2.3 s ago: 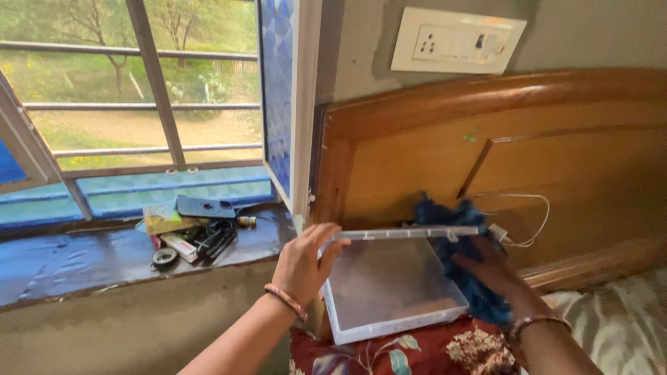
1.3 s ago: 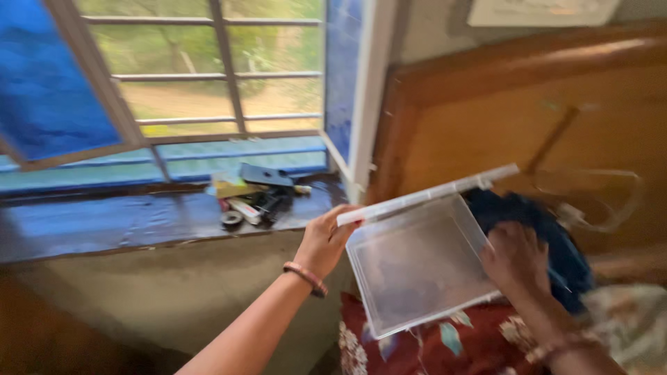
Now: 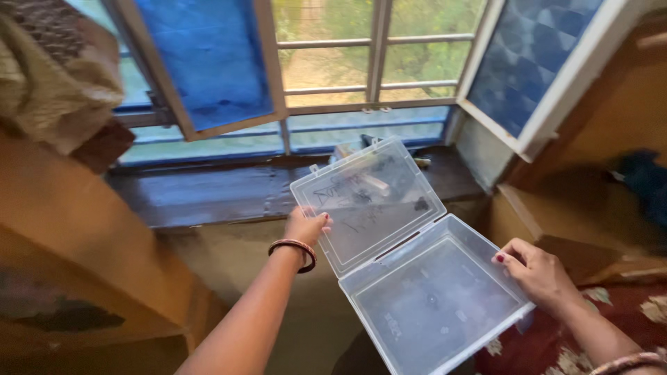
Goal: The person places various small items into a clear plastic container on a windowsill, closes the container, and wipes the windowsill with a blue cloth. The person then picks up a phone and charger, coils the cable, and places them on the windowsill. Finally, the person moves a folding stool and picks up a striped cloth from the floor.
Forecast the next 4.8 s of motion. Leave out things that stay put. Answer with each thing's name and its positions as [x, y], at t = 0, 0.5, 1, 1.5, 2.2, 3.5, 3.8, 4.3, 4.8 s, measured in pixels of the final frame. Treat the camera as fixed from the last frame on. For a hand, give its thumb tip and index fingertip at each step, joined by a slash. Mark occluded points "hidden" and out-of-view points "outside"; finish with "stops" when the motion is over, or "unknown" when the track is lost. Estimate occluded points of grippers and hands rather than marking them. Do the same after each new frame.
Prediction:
clear plastic container with hinged lid: [406, 260] [350, 226] [287, 212] [264, 194] [265, 190] stops
yellow and white Arnica carton: [347, 163] [347, 163] [347, 163] [347, 163] [337, 161] [265, 191] [271, 201] [237, 207] [237, 207]
left hand: [326, 214]/[317, 208] [272, 186]/[273, 177] [221, 182]/[224, 177] [209, 170]/[208, 166] [220, 166]/[208, 165] [226, 162]/[206, 165] [225, 169]/[213, 169] [215, 166]/[209, 164] [225, 166]/[211, 162]
right hand: [502, 257]/[502, 262] [422, 222]/[427, 228] [345, 201]/[352, 203] [312, 186]/[320, 186] [347, 167]/[327, 147] [286, 195]/[253, 188] [274, 208]/[278, 192] [257, 201]/[260, 187] [332, 174]/[330, 173]

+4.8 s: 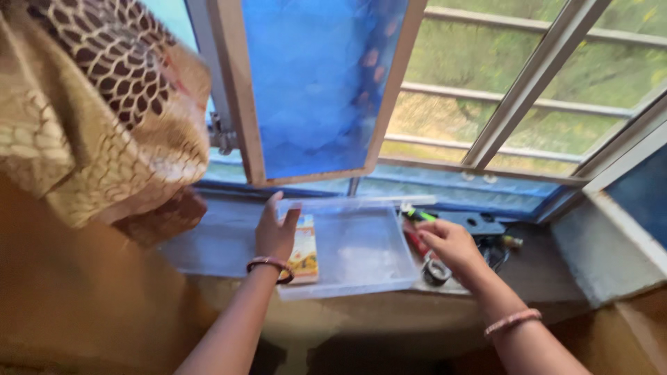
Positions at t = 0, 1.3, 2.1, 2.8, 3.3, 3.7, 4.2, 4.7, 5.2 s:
dark blue-grey phone case: [474, 223] [358, 230] [357, 218] [364, 220] stops
transparent phone case: hidden hidden hidden [424, 207] [398, 221] [358, 246] [356, 238] [356, 220] [362, 223]
left hand: [299, 203]/[279, 191] [298, 191]/[274, 199] [301, 198]/[279, 199] [302, 200]/[272, 202] [303, 201]/[274, 203] stops
right hand: [421, 232]/[416, 227] [374, 234]/[367, 223] [384, 220]/[380, 213] [443, 213]/[443, 207] [420, 216]/[413, 205] [363, 236]/[349, 227] [375, 259]/[362, 221] [380, 233]/[363, 215] [423, 213]/[418, 204]

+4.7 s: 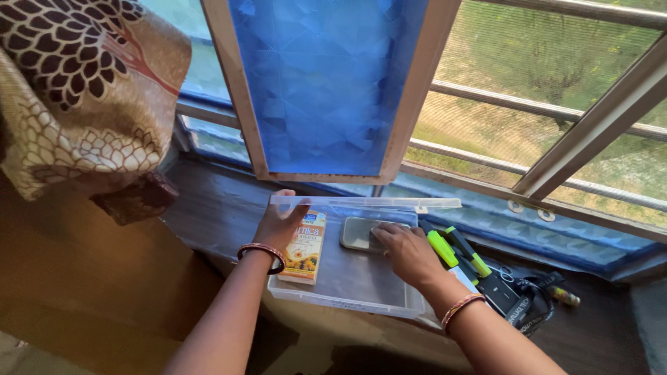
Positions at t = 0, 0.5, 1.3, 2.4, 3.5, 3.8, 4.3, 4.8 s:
black ID card holder with lanyard: [513, 299] [513, 299] [513, 299] [501, 301] [365, 247] [341, 242] [338, 238] [371, 281]
bunch of yellow and black highlighters: [455, 253] [441, 249] [433, 241] [440, 251] stops
right hand: [388, 255]/[374, 231] [442, 245]/[438, 234] [432, 253]/[445, 236] [489, 309]/[514, 284] [370, 237]/[364, 226] [350, 229]/[337, 222] [336, 221]/[338, 218] [367, 266]/[359, 254]

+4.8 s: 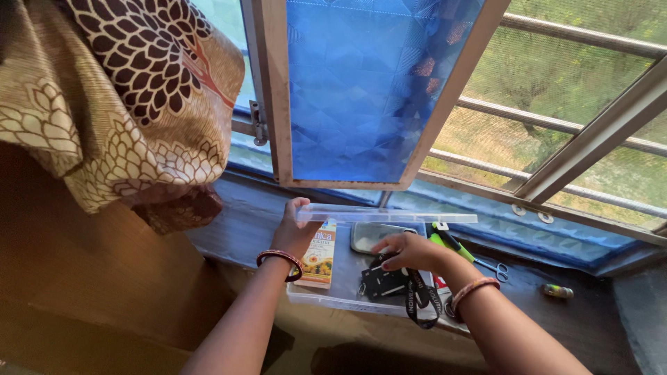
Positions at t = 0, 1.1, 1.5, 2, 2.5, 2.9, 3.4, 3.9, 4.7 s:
slim white ointment box: [477, 294] [477, 294] [477, 294] [477, 294] [477, 294] [474, 292] [482, 275] [483, 252] [436, 254]
right hand: [383, 267]/[374, 256] [407, 288]/[412, 260] [414, 290]/[427, 283] [398, 293]/[397, 278] [401, 269]/[399, 260] [477, 312]/[481, 291] [490, 298]/[500, 286] [478, 262]/[485, 277] [433, 277]/[444, 272]

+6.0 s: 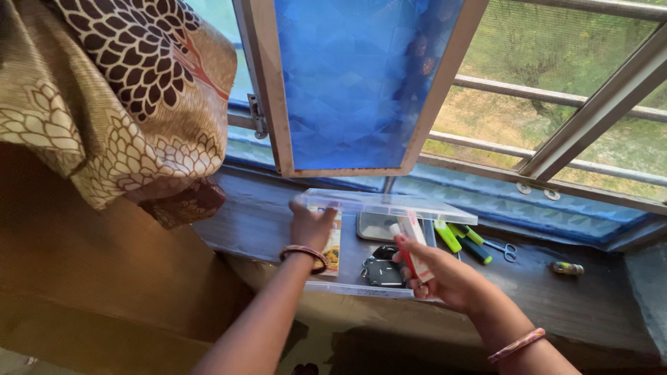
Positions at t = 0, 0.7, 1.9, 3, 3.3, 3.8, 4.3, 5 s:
slim white ointment box: [417, 247] [362, 245] [349, 250] [347, 262] stops
red and white tube: [404, 253] [392, 237] [358, 248] [357, 255] stops
bunch of yellow and black highlighters: [461, 239] [461, 239] [461, 239] [457, 231] [462, 236] [454, 229] [469, 228] [397, 218]
left hand: [339, 200]/[305, 199] [358, 219]/[354, 220] [359, 235]/[346, 218] [366, 194]/[370, 213] [367, 193]/[369, 212] [367, 197]/[370, 216] [367, 203]/[367, 220] [367, 197]/[370, 218]
right hand: [404, 238]/[401, 260] [391, 231]/[384, 242] [386, 241]/[385, 231] [468, 241]/[477, 233] [474, 252]/[480, 235] [452, 236]/[470, 220] [462, 240]/[472, 235] [403, 226]/[406, 213]

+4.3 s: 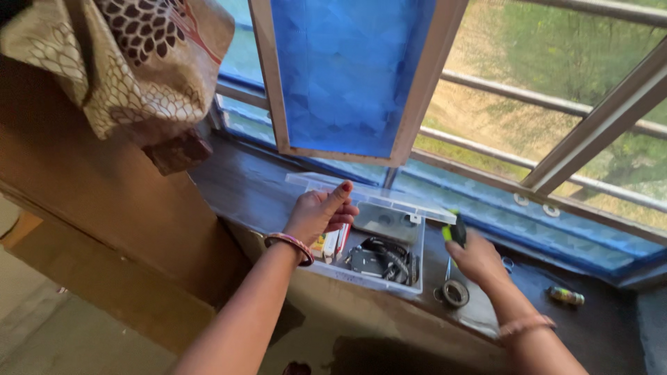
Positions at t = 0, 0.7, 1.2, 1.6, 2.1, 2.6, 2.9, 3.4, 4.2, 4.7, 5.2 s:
bunch of yellow and black highlighters: [454, 230] [380, 207] [379, 209] [377, 209] [382, 211] [375, 219] [374, 215] [385, 215] stops
roll of black tape: [454, 293] [454, 293] [454, 293] [454, 293] [454, 293] [454, 293] [454, 293] [454, 293] [461, 254] stops
left hand: [345, 184]/[349, 204] [347, 178]/[352, 202] [346, 178]/[353, 202] [347, 180]/[351, 207] [346, 182]/[350, 206] [345, 186]/[347, 207] [345, 188]/[346, 210] [345, 194]/[347, 214] [337, 210]/[330, 232] [300, 235]/[281, 233] [315, 261]/[318, 229]
right hand: [448, 243]/[460, 241] [388, 218]/[394, 207] [394, 221]/[393, 201] [398, 220]/[391, 203] [389, 224]/[403, 206] [385, 227]/[388, 218] [387, 231]/[391, 222] [409, 230]/[421, 234] [452, 262]/[458, 243] [420, 238]/[426, 233] [390, 288]/[389, 252]

